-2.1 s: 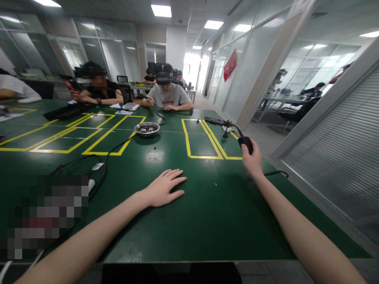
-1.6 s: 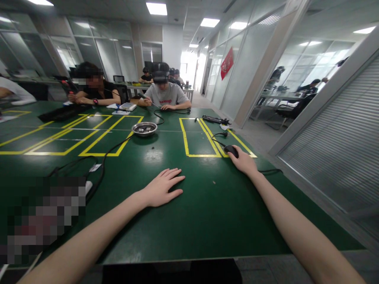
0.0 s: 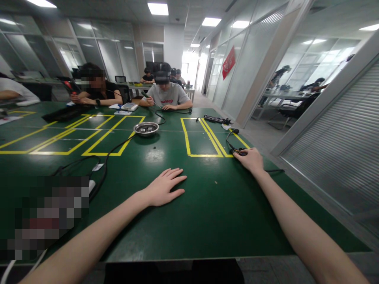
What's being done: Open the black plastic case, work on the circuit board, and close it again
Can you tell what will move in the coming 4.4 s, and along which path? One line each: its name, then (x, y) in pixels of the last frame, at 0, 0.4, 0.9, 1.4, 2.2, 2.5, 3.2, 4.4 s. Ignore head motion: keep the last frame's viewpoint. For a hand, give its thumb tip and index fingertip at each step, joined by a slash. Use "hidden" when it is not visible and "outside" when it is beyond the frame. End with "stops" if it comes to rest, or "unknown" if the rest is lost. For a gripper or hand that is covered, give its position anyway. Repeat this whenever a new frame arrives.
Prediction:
black plastic case lid: (235, 152) (233, 152) (194, 172) (186, 174) (183, 172) stops
black plastic case base: (239, 157) (240, 157) (196, 183) (187, 206) (184, 201) stops
green circuit board with power cord: (242, 152) (245, 152) (199, 178) (196, 183) (181, 187) stops
right hand: (233, 153)/(238, 153) (239, 154)/(241, 151) (197, 182)/(193, 180) (195, 187)/(201, 182) (185, 187)/(187, 186) (186, 186)/(187, 182) (189, 186)/(191, 183) (207, 177)/(219, 190)

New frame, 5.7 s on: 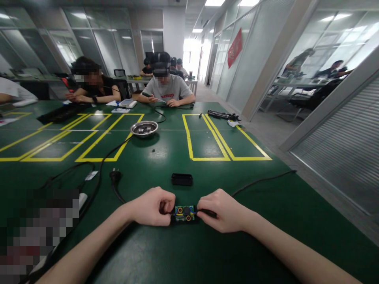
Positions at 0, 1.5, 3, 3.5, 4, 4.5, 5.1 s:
black plastic case lid: (182, 179) (183, 179) (183, 193) (181, 195) (182, 196) (184, 195) (185, 192)
black plastic case base: (184, 220) (182, 201) (182, 201) (181, 201) (182, 201) (184, 200) (185, 198)
green circuit board with power cord: (184, 213) (182, 198) (182, 198) hidden hidden hidden hidden
left hand: (166, 220)/(165, 215) (177, 184)/(170, 185) (182, 206)/(186, 187) (183, 203)/(187, 187) (182, 201)/(184, 190) (183, 201)/(185, 189) (185, 202)/(182, 190)
right hand: (198, 214)/(204, 219) (193, 189)/(193, 188) (193, 195)/(186, 191) (190, 204)/(181, 194) (186, 203)/(180, 190) (186, 201)/(181, 190) (187, 202)/(182, 187)

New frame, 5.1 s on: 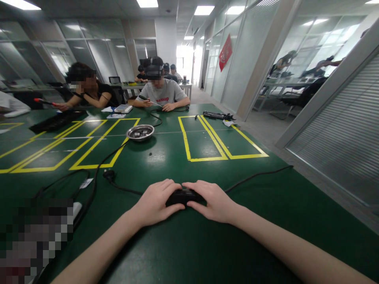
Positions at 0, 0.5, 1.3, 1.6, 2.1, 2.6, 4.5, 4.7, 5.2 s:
black plastic case lid: (184, 195) (182, 197) (185, 202) (181, 199) (239, 148) (256, 145) (242, 152) (215, 160) (176, 201)
black plastic case base: (184, 201) (184, 201) (185, 205) (181, 202) (238, 152) (256, 149) (249, 157) (221, 165) (186, 223)
green circuit board with power cord: hidden hidden hidden hidden hidden hidden (251, 153) (225, 161) (190, 199)
left hand: (184, 205)/(181, 192) (186, 201)/(180, 199) (185, 205)/(173, 204) (182, 202)/(181, 189) (185, 209)/(189, 189) (185, 210)/(190, 190) (185, 211)/(189, 190) (185, 208)/(189, 184) (186, 225)/(186, 193)
right hand: (187, 205)/(181, 189) (189, 199)/(184, 196) (186, 209)/(180, 193) (186, 208)/(176, 189) (235, 150)/(235, 142) (250, 146)/(256, 141) (242, 154)/(247, 154) (218, 163)/(220, 160) (187, 210)/(182, 197)

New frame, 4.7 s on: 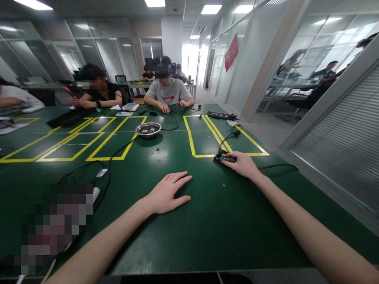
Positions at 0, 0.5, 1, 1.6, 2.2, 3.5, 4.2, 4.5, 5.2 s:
black plastic case lid: (219, 157) (184, 188) (188, 177) stops
black plastic case base: (224, 162) (191, 210) (187, 206) (187, 206) (187, 206) (187, 208) (188, 207) (187, 207) (187, 201)
green circuit board with power cord: (228, 159) (195, 190) (192, 187) (184, 189) (184, 188) (186, 202) (187, 202) (187, 202) (187, 196)
left hand: (190, 199)/(193, 177) (190, 213)/(191, 186) (187, 206)/(189, 183) (184, 192)/(184, 181) (173, 191)/(170, 192) (176, 207)/(174, 206) (180, 206)/(175, 205) (179, 200)/(174, 200) (175, 194)/(181, 176)
right hand: (221, 161)/(223, 158) (191, 200)/(187, 189) (197, 192)/(188, 186) (187, 194)/(186, 190) (198, 182)/(199, 186) (197, 202)/(200, 205) (196, 198)/(207, 203) (196, 197)/(206, 201) (193, 183)/(190, 174)

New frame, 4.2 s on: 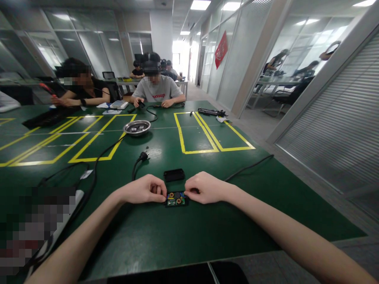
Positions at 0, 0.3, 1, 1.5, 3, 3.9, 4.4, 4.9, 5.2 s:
black plastic case lid: (174, 174) (174, 174) (174, 175) (175, 180) (176, 188) (174, 182) (175, 182) (178, 181) (186, 165)
black plastic case base: (177, 204) (176, 203) (177, 197) (177, 197) (176, 193) (176, 187) (175, 187) (178, 186) (186, 169)
left hand: (169, 203)/(165, 203) (168, 198)/(164, 198) (165, 191)/(171, 173) (166, 193)/(177, 174) (168, 196)/(173, 188) (176, 185)/(168, 191) (175, 189)/(172, 181) (176, 185)/(174, 184) (173, 181)/(177, 162)
right hand: (186, 194)/(196, 198) (186, 193)/(195, 196) (183, 179)/(180, 171) (183, 185)/(177, 177) (182, 198)/(174, 186) (184, 186)/(173, 179) (179, 188)/(177, 178) (179, 195)/(168, 179) (186, 172)/(179, 157)

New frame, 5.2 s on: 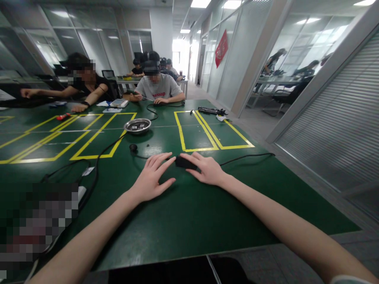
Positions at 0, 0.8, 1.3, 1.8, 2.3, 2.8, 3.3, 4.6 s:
black plastic case lid: (186, 163) (235, 140) (233, 141) (238, 141) (232, 144) (230, 144) (191, 162) (178, 171)
black plastic case base: (186, 166) (234, 144) (233, 145) (235, 148) (236, 147) (236, 148) (196, 167) (180, 194)
green circuit board with power cord: hidden hidden hidden (234, 144) (239, 142) (241, 141) (200, 159) (179, 180)
left hand: (173, 178)/(177, 159) (177, 189)/(180, 175) (177, 189)/(180, 175) (177, 189)/(180, 175) (177, 189)/(180, 175) (177, 189)/(180, 175) (177, 185)/(180, 172) (177, 193)/(176, 178)
right hand: (186, 170)/(179, 155) (229, 143)/(235, 138) (230, 145)/(234, 139) (241, 144)/(240, 143) (232, 143)/(235, 142) (233, 143)/(239, 140) (197, 165)/(198, 161) (184, 182)/(191, 184)

